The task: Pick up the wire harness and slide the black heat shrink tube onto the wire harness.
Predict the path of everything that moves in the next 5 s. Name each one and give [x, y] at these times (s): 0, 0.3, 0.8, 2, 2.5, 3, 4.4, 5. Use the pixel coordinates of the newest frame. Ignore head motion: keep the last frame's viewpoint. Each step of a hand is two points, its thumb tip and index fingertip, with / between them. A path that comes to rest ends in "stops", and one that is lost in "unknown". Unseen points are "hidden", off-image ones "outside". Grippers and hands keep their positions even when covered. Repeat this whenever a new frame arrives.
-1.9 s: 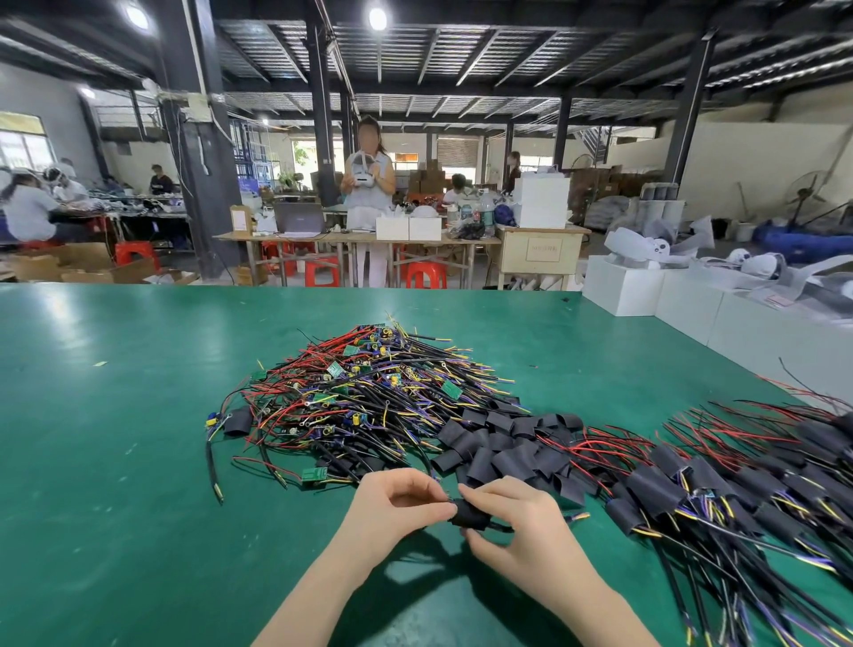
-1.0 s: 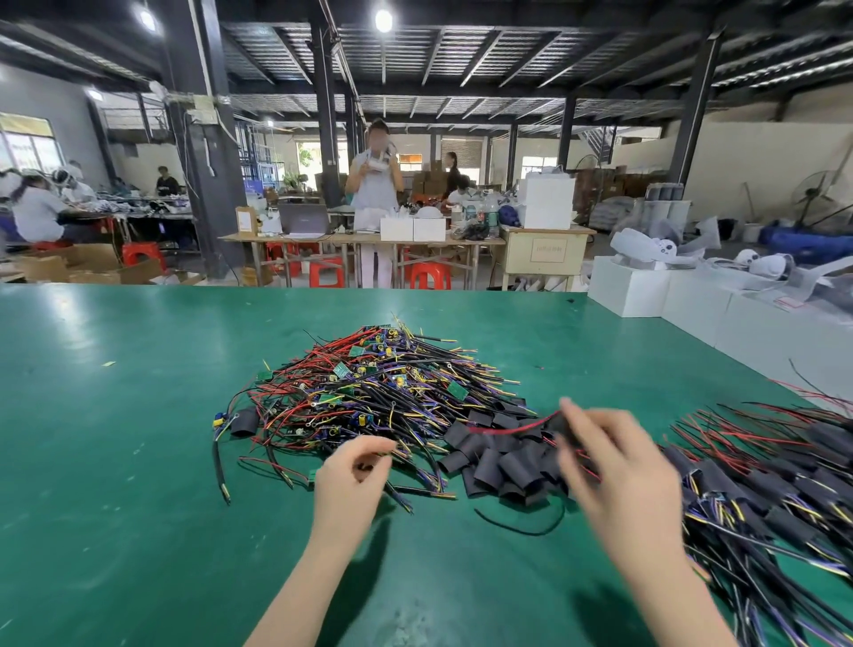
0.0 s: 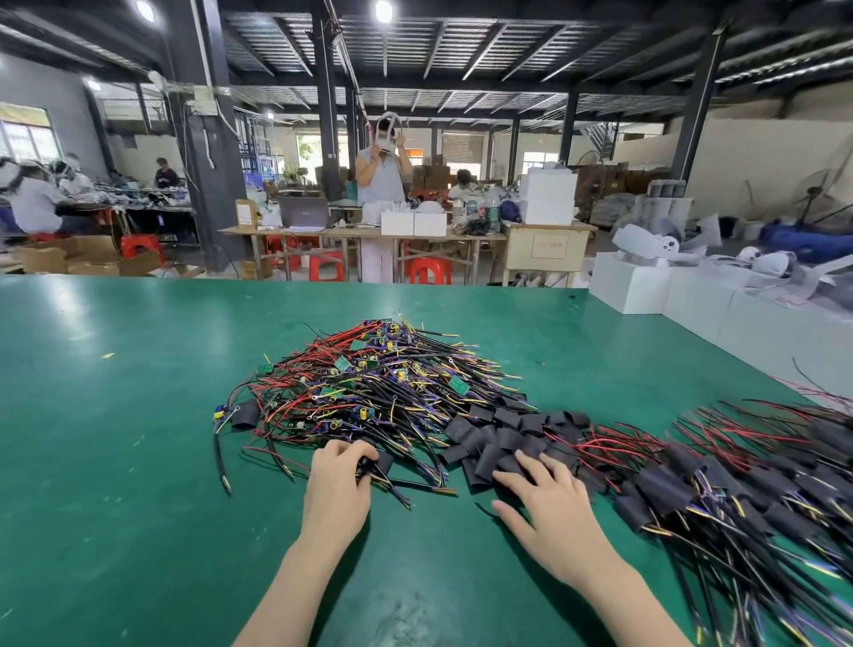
wire harness with green circuit board: hidden hidden hidden hidden [327, 428] [333, 408] [361, 462] [368, 464]
black heat shrink tube: hidden hidden [540, 480] [534, 490] [523, 494] [527, 487] [533, 476] [541, 474]
left hand: [365, 473]/[376, 455] [359, 472]/[377, 454] [340, 474]/[360, 450] [352, 465]/[355, 459] [330, 433]/[327, 411] [342, 413]/[335, 405] [385, 442]/[365, 442] [383, 444]/[375, 439]
right hand: [492, 494]/[490, 460] [504, 480]/[504, 472] [533, 483]/[524, 468] [517, 500]/[510, 459] [501, 507]/[493, 460] [503, 497]/[499, 443] [506, 485]/[514, 432] [507, 481]/[517, 423]

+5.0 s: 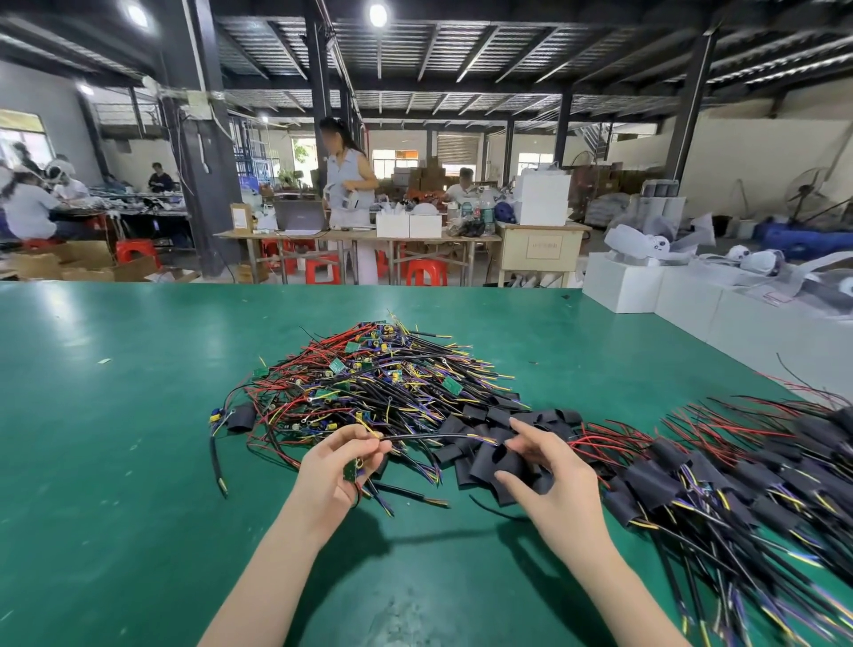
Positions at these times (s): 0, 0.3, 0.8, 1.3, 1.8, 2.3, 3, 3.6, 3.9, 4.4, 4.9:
wire harness with green circuit board: [361, 463] [363, 467] [396, 475] [426, 489] [434, 497] [439, 501] [441, 494] [442, 495] [439, 493] [441, 489] [458, 496]
black heat shrink tube: [530, 471] [530, 471] [500, 486] [495, 486] [479, 502] [476, 505] [477, 498] [476, 502] stops
left hand: [376, 444]/[368, 438] [381, 452]/[372, 447] [414, 479]/[408, 468] [437, 507]/[428, 484] [445, 509]/[449, 491] [448, 510]/[450, 495] [448, 501]/[448, 489] [444, 506]/[450, 487] [443, 506]/[443, 484] [436, 503]/[433, 477] [436, 503]/[442, 485]
right hand: [498, 478]/[507, 421] [495, 478]/[504, 422] [493, 512]/[477, 453] [480, 496]/[472, 446] [462, 513]/[452, 444] [461, 519]/[450, 448] [460, 518]/[460, 475] [461, 519]/[458, 484] stops

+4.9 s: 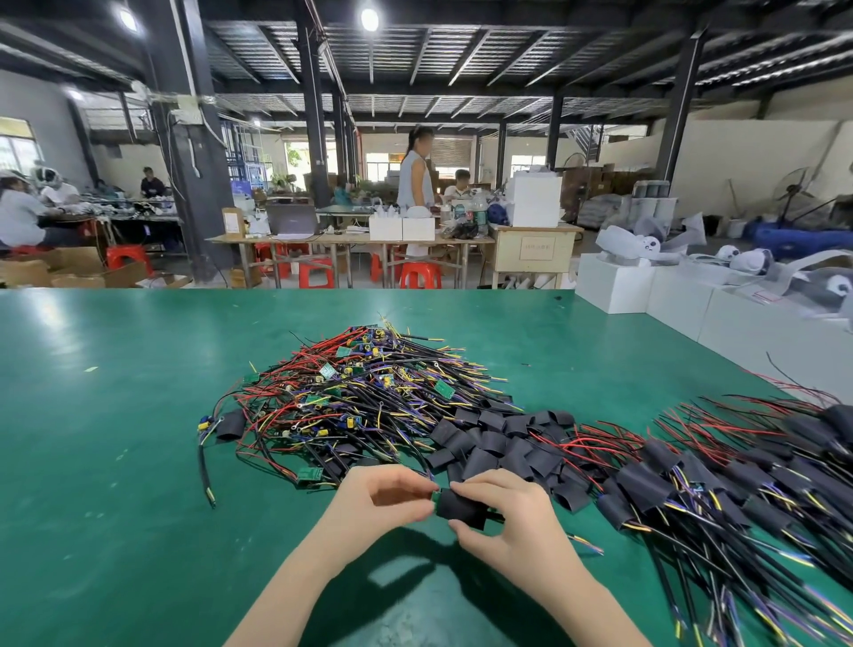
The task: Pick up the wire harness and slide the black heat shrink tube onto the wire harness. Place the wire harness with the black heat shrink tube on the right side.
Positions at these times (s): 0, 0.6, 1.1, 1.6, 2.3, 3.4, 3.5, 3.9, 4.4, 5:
wire harness with green circuit board: [449, 502] [509, 452] [646, 448] hidden hidden hidden hidden hidden hidden hidden
black heat shrink tube: [461, 506] [511, 452] [647, 448] hidden hidden hidden hidden hidden hidden hidden
wire harness with yellow and blue components: hidden hidden hidden [321, 467] [353, 458] [358, 462] [359, 463] [374, 462] [426, 492] [429, 492]
black heat shrink tube: hidden hidden hidden [502, 499] [502, 512] [497, 486] [501, 483] [487, 489] [457, 493] [452, 496]
left hand: [427, 510]/[433, 491] [378, 462]/[384, 446] [331, 470]/[336, 443] [326, 487]/[326, 450] [354, 447]/[358, 445] [358, 450]/[361, 453] [361, 453]/[362, 457] [377, 452]/[380, 455] [421, 485]/[426, 474] [422, 484]/[424, 480]
right hand: [452, 525]/[447, 492] [505, 461]/[505, 435] [627, 449]/[659, 422] [502, 498]/[485, 467] [484, 510]/[479, 492] [495, 512]/[488, 481] [498, 508]/[491, 480] [482, 512]/[476, 485] [453, 509]/[447, 475] [451, 510]/[441, 479]

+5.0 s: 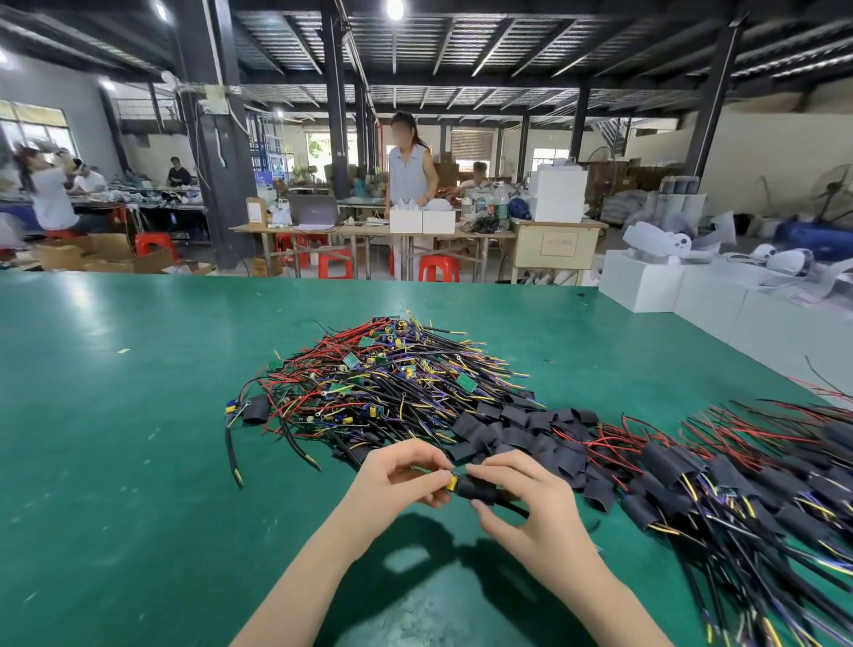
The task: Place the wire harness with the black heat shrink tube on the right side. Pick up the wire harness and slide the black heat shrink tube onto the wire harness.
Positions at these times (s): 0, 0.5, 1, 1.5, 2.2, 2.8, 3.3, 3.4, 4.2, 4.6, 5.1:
wire harness with yellow and blue components: [453, 483] [456, 483] [458, 480] [456, 474] [462, 473] [462, 478] [467, 488] [470, 489] [472, 499] [573, 421] hidden
black heat shrink tube: [477, 488] [476, 488] [473, 485] [472, 477] [470, 473] [472, 477] [475, 489] [478, 491] [476, 499] [575, 423] hidden
left hand: [446, 475]/[448, 471] [450, 480]/[452, 471] [451, 482]/[450, 480] [444, 479]/[445, 471] [446, 479]/[447, 472] [443, 489]/[445, 477] [449, 494]/[454, 484] [453, 499]/[456, 485] [454, 500]/[458, 494] [405, 449]/[416, 446] [338, 445]/[338, 426]
right hand: [475, 502]/[466, 471] [474, 501]/[469, 465] [473, 497]/[466, 465] [471, 498]/[481, 452] [477, 494]/[482, 470] [480, 496]/[482, 446] [477, 521]/[480, 490] [480, 518]/[482, 493] [476, 520]/[470, 493] [586, 424]/[579, 393] [589, 468]/[613, 424]

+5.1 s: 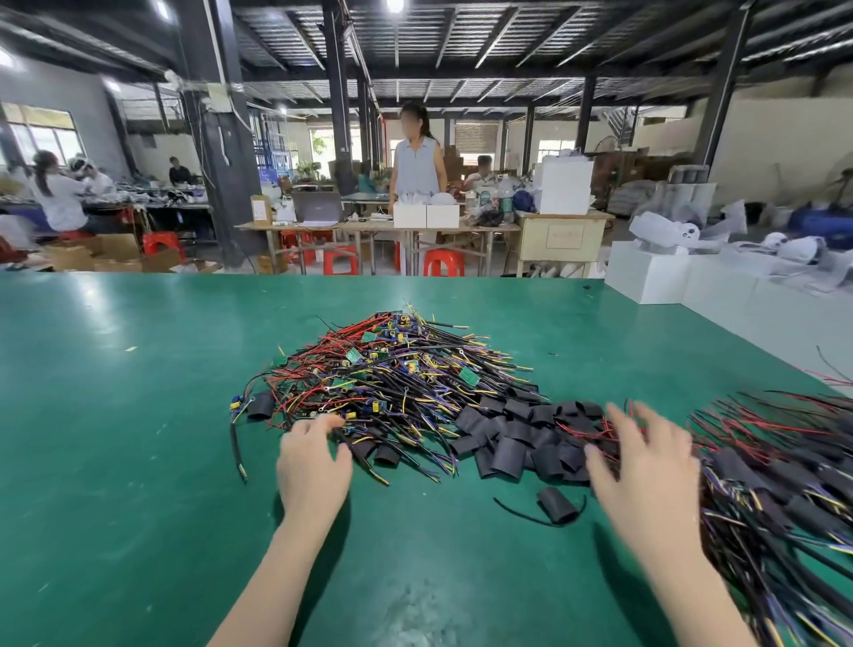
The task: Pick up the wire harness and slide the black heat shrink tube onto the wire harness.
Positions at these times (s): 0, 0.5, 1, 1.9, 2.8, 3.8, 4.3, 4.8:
wire harness with green circuit board: hidden hidden [324, 444] [337, 489] [302, 522] [298, 525] stops
black heat shrink tube: hidden hidden hidden hidden [516, 488] [508, 488] [517, 458] [515, 456]
left hand: [341, 440]/[340, 421] [304, 459]/[293, 446] [355, 440]/[355, 427] [342, 439]/[340, 427] [423, 475]/[429, 487] [416, 468]/[428, 465] [416, 470]/[432, 466] [420, 479]/[436, 476]
right hand: [592, 461]/[616, 416] [520, 489]/[514, 475] [504, 483]/[506, 447] [493, 478]/[492, 448] [506, 496]/[518, 474] [515, 489]/[523, 476] [522, 471]/[523, 464] [519, 473]/[518, 463]

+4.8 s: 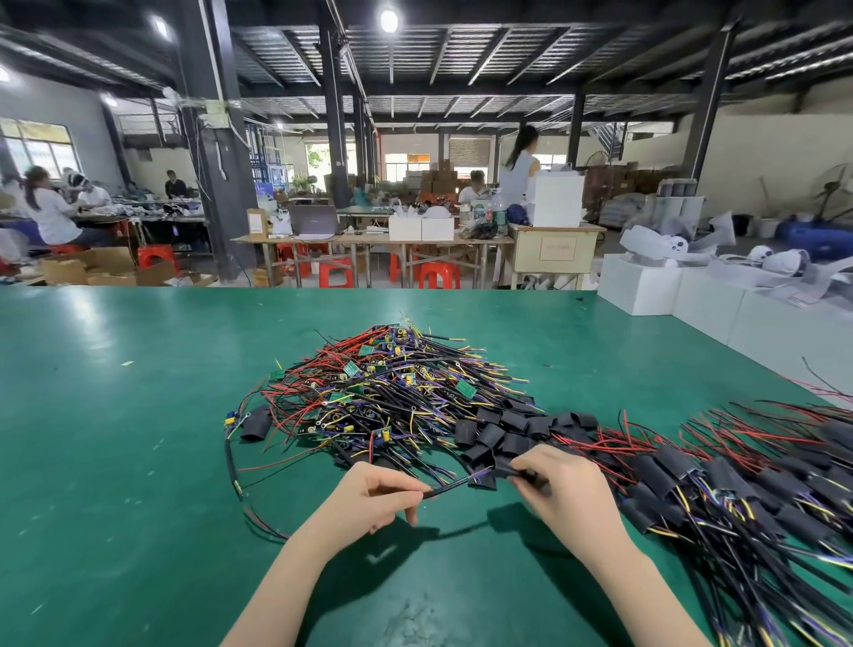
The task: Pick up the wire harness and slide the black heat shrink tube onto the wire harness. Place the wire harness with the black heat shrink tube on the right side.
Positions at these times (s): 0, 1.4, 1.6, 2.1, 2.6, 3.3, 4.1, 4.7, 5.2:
wire harness with green circuit board: [295, 538] [420, 500] [430, 493] [438, 483] [436, 480] [438, 482] [449, 477] [481, 457] [635, 443]
black heat shrink tube: [512, 468] [453, 504] [463, 497] [468, 491] [471, 488] [469, 489] [469, 484] [485, 459] [636, 443]
left hand: [418, 492]/[434, 488] [437, 513]/[435, 491] [438, 509]/[440, 483] [435, 491]/[435, 474] [439, 492]/[437, 474] [432, 493]/[432, 470] [433, 485]/[439, 475] [424, 464]/[435, 455] [355, 470]/[350, 446]
right hand: [516, 485]/[515, 475] [463, 523]/[466, 508] [467, 505]/[468, 490] [457, 513]/[455, 469] [460, 507]/[458, 470] [463, 507]/[455, 473] [460, 501]/[457, 466] [483, 464]/[470, 439] [644, 467]/[664, 435]

